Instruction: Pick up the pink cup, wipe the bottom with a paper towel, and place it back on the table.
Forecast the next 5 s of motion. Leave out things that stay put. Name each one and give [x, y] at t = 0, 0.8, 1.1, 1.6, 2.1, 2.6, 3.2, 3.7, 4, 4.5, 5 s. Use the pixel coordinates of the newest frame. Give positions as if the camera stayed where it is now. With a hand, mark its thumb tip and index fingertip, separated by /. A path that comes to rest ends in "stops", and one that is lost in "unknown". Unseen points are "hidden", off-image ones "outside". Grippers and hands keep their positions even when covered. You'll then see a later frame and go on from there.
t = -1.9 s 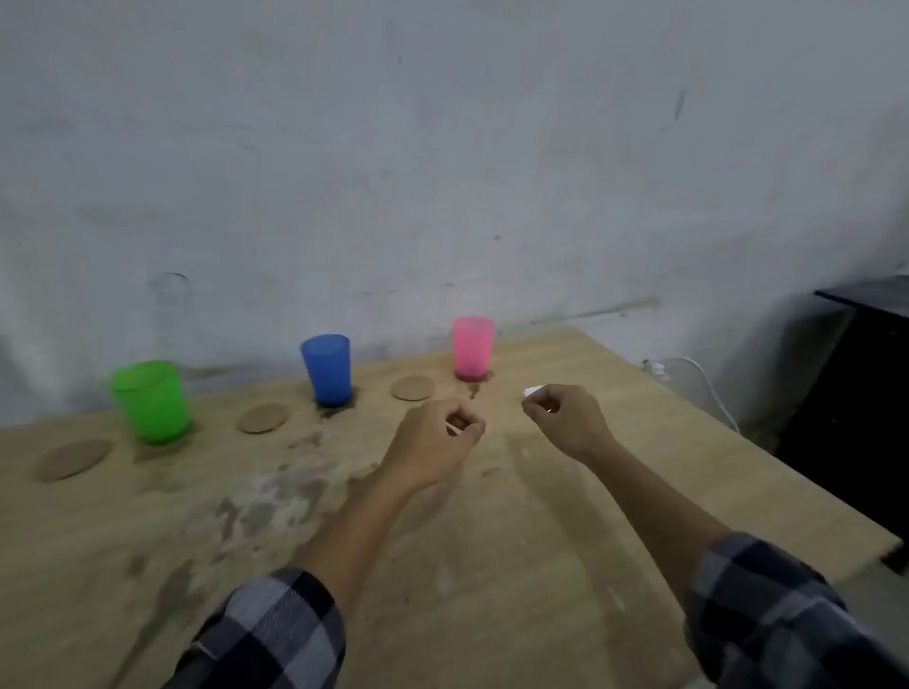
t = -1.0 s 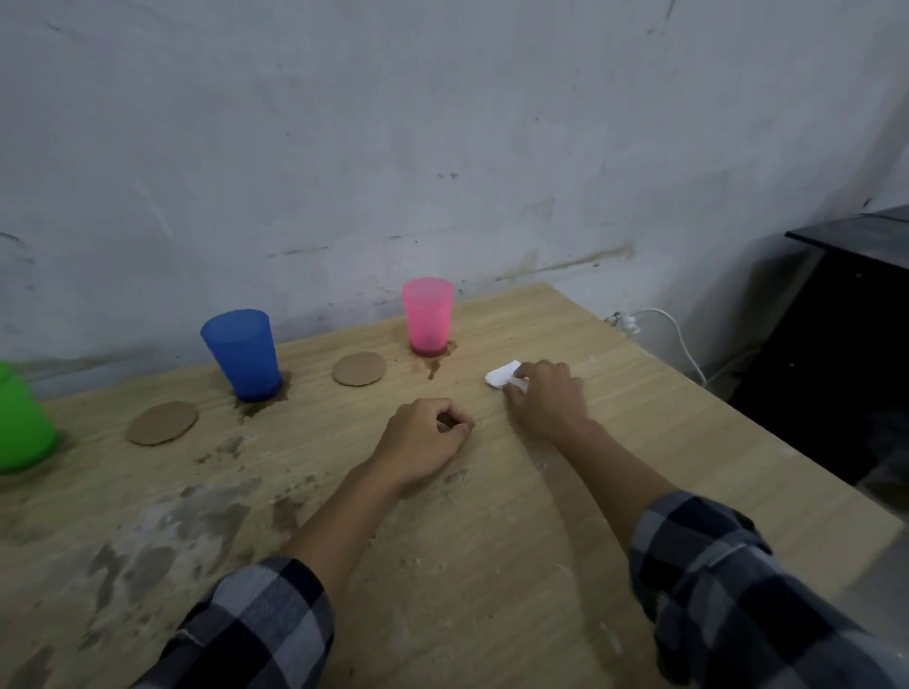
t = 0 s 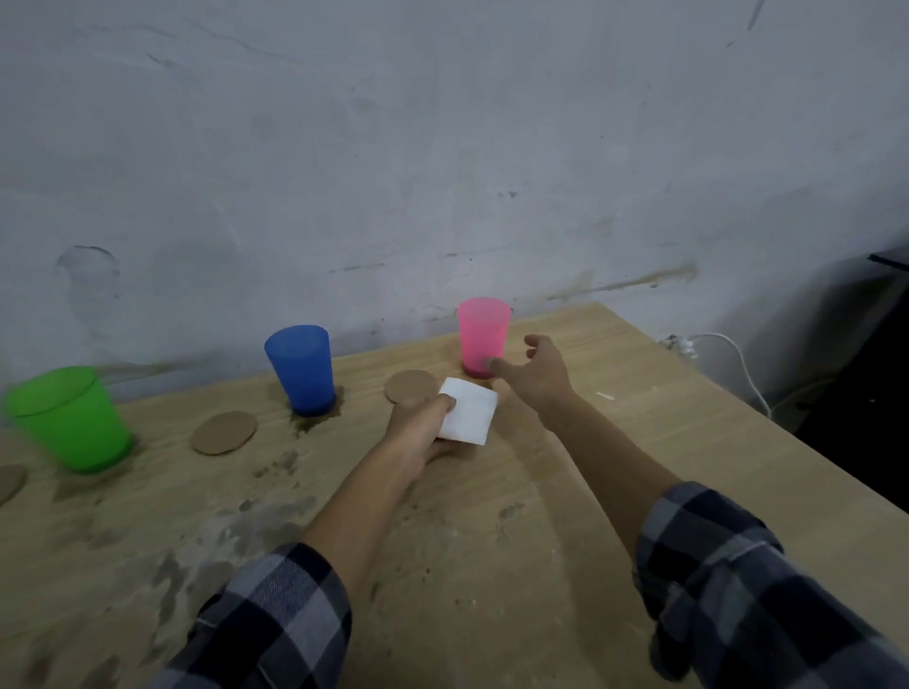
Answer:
white paper towel: [467, 411] [458, 398] [474, 418] [459, 436] [459, 454] [461, 447] [440, 443] [439, 445] [425, 453] [437, 452] [431, 459]
pink plastic cup: [483, 335] [482, 339] [489, 352] [486, 349] [463, 364] [476, 356] [453, 365] [457, 364] [447, 380] [454, 366] [445, 370]
left hand: [451, 404]/[447, 402] [440, 398]/[449, 391] [453, 408]/[467, 406] [442, 419]/[454, 415] [448, 426]/[465, 418] [442, 431]/[460, 424] [432, 431]/[445, 418] [426, 435]/[443, 421] [415, 438]/[435, 423] [441, 433]/[444, 418] [434, 432]/[443, 418]
right hand: [487, 357]/[527, 339] [466, 342]/[495, 315] [477, 361]/[501, 326] [470, 356]/[504, 323] [442, 365]/[481, 336] [453, 357]/[496, 329] [433, 371]/[469, 337] [433, 370]/[475, 336] [433, 393]/[454, 347] [437, 375]/[468, 335] [430, 373]/[458, 336]

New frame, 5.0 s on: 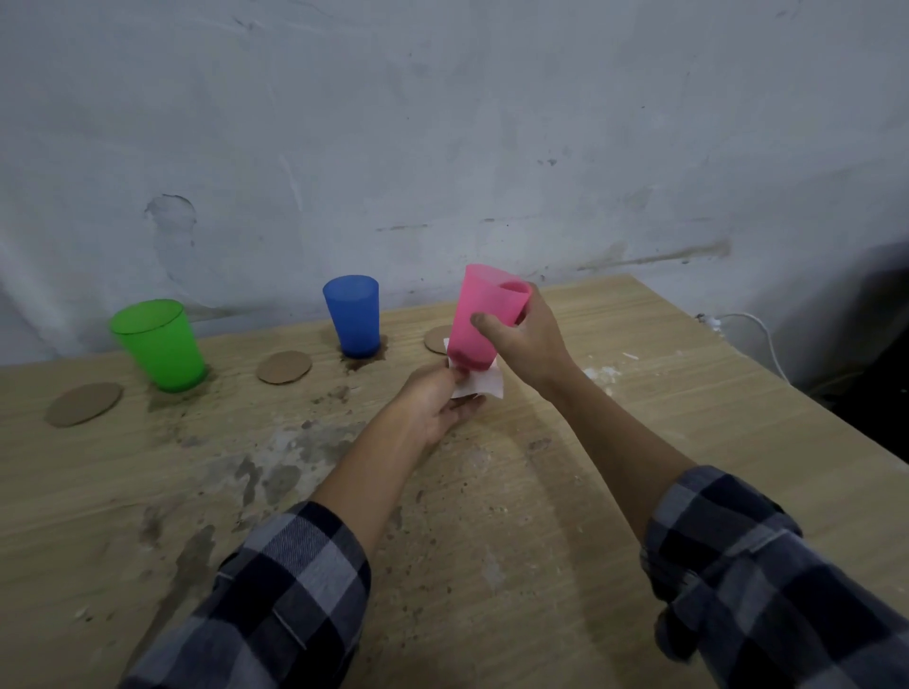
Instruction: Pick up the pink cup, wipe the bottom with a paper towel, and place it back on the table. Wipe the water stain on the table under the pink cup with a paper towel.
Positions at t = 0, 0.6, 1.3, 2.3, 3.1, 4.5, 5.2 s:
white paper towel: [477, 381] [468, 375] [473, 383] [495, 354] [500, 338] [488, 359] [525, 363]
pink plastic cup: [486, 315] [500, 314] [490, 318] [571, 290] [580, 285] stops
left hand: [472, 374]/[479, 363] [457, 382]/[470, 372] [467, 374]/[473, 367] [490, 357]/[486, 358] [496, 345]/[493, 344] [468, 336]/[473, 345] [476, 348]/[482, 358]
right hand: [473, 316]/[497, 287] [485, 321]/[511, 287] [477, 328]/[498, 290] [550, 288]/[589, 272] [577, 298]/[579, 288] [494, 340]/[485, 340] [534, 340]/[539, 343]

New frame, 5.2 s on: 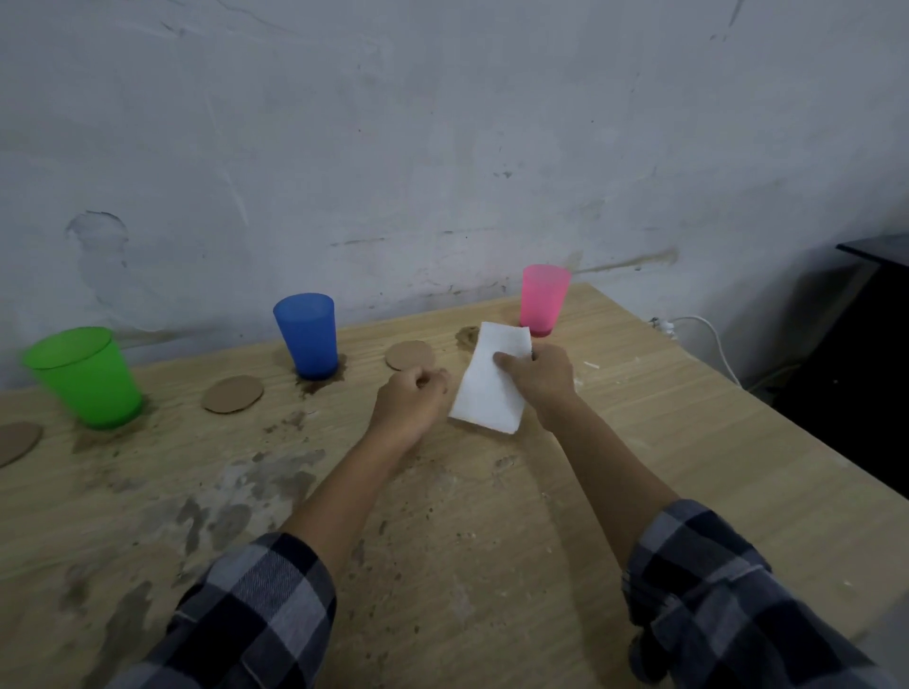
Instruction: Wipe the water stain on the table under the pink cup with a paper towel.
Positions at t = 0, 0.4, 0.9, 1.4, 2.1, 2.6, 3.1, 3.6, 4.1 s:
white paper towel: [491, 378] [518, 313] [489, 349] [486, 350] [488, 337] [503, 336] [499, 335] [481, 337] [483, 338]
left hand: [441, 366]/[448, 375] [477, 396]/[474, 385] [475, 400]/[472, 385] [475, 397]/[469, 378] [471, 394]/[457, 365] stops
right hand: [499, 355]/[505, 357] [537, 322]/[540, 309] [499, 373]/[476, 362] [499, 381]/[474, 358] [501, 368]/[474, 343] [509, 364]/[494, 342] [489, 347]/[479, 335] [493, 358]/[480, 346] [485, 355]/[475, 340]

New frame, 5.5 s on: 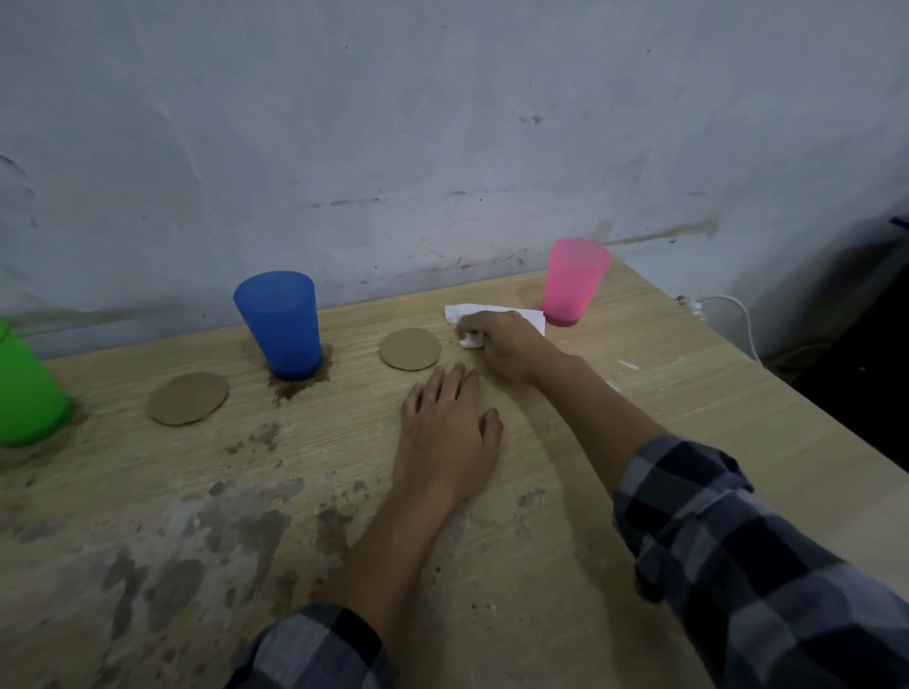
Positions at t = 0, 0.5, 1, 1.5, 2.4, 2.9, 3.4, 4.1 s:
white paper towel: [483, 315] [493, 309] [500, 309] [508, 315] [494, 340] [485, 362] [478, 358] [489, 342]
right hand: [482, 341]/[464, 345] [488, 338]/[477, 340] [518, 324]/[505, 312] [534, 325]/[511, 319] [492, 356]/[489, 368] [500, 367]/[490, 356] [504, 368]/[488, 362] [488, 363]/[473, 362]

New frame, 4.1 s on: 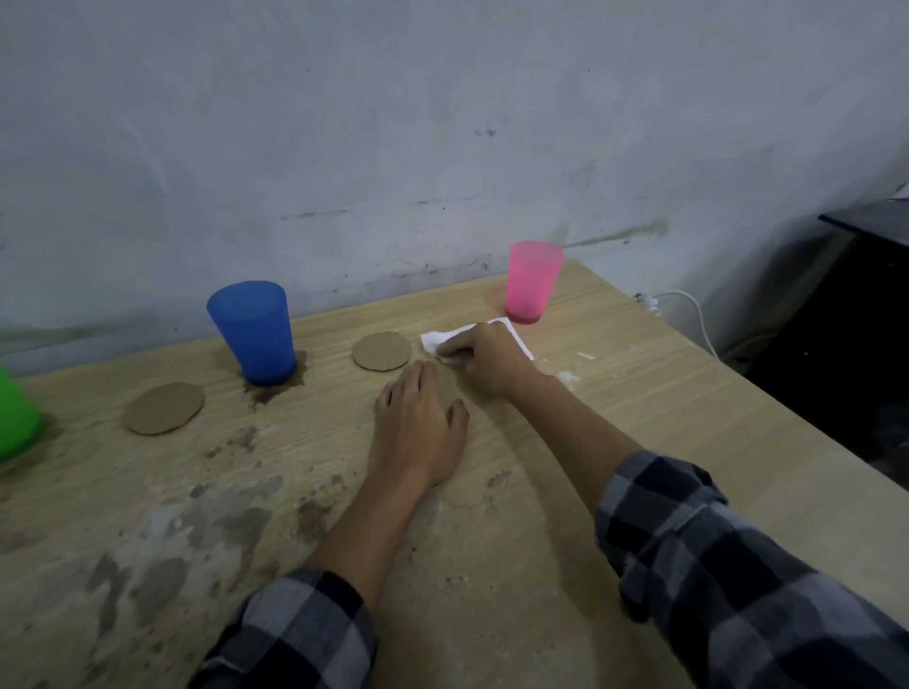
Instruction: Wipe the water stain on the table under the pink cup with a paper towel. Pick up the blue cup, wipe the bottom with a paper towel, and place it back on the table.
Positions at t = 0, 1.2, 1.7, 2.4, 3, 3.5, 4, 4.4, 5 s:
white paper towel: [457, 338] [373, 421] [316, 433] [273, 442] [256, 434] [272, 415] [287, 421] [306, 427] [304, 434]
blue plastic cup: [256, 331] [256, 331] [256, 331] [256, 331] [251, 329] [265, 316] [271, 338] [277, 325] [272, 343]
left hand: [455, 398]/[429, 364] [357, 400]/[357, 388] [291, 418]/[313, 419] [277, 423]/[274, 421] [233, 427]/[240, 422] [256, 402]/[248, 404] [274, 405]/[270, 391] [288, 416]/[291, 400] [284, 413]/[281, 397]
right hand: [457, 358]/[444, 359] [384, 386]/[377, 359] [341, 414]/[320, 396] [321, 407]/[278, 386] [226, 344]/[278, 287] [245, 320]/[289, 265] [255, 342]/[293, 280] [258, 328]/[308, 269] [254, 338]/[303, 284]

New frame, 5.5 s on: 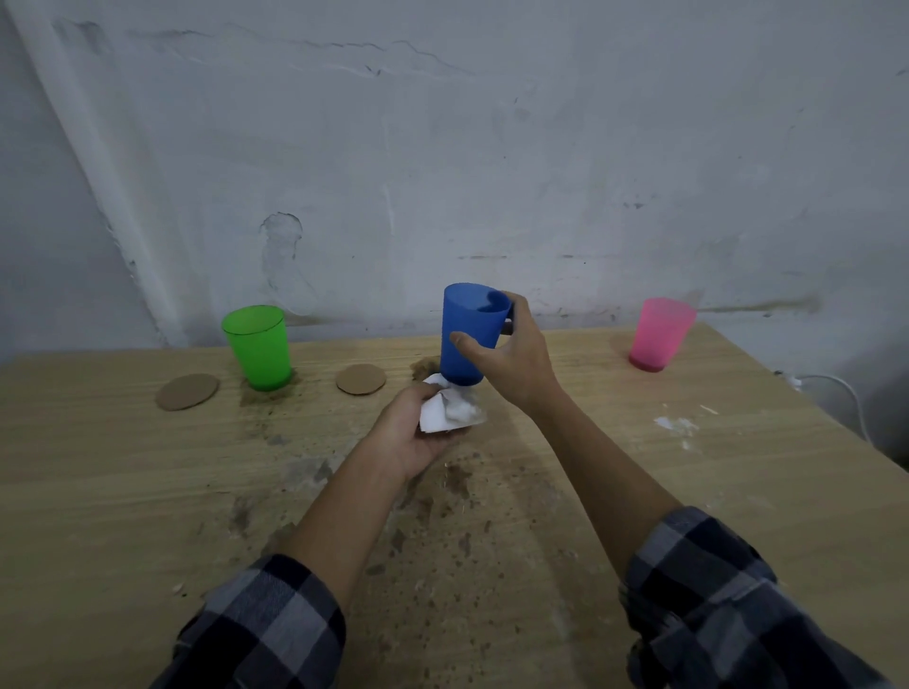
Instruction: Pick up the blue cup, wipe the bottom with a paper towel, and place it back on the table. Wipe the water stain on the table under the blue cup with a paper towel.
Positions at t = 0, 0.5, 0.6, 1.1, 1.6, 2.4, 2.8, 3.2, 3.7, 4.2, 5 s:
white paper towel: [449, 406] [457, 409] [461, 411] [471, 414] [455, 407] [448, 414] [457, 401] [463, 412] [451, 396] [446, 385] [452, 396]
blue plastic cup: [472, 332] [467, 341] [467, 339] [470, 337] [478, 330] [464, 352] [470, 337] [468, 344] [496, 321] [479, 315] [480, 318]
left hand: [441, 392]/[461, 381] [445, 394]/[457, 372] [449, 394]/[460, 381] [455, 401]/[461, 394] [439, 404]/[452, 397] [435, 405]/[446, 396] [441, 396]/[447, 386] [448, 408]/[456, 396] [438, 394]/[444, 391] [439, 386]/[440, 377] [429, 405]/[432, 386]
right hand: [459, 332]/[490, 296] [458, 340]/[482, 304] [457, 335]/[486, 305] [461, 330]/[499, 312] [462, 338]/[500, 301] [450, 359]/[482, 316] [453, 341]/[493, 310] [456, 343]/[491, 314] [480, 323]/[518, 297] [462, 318]/[500, 294] [459, 378]/[463, 380]

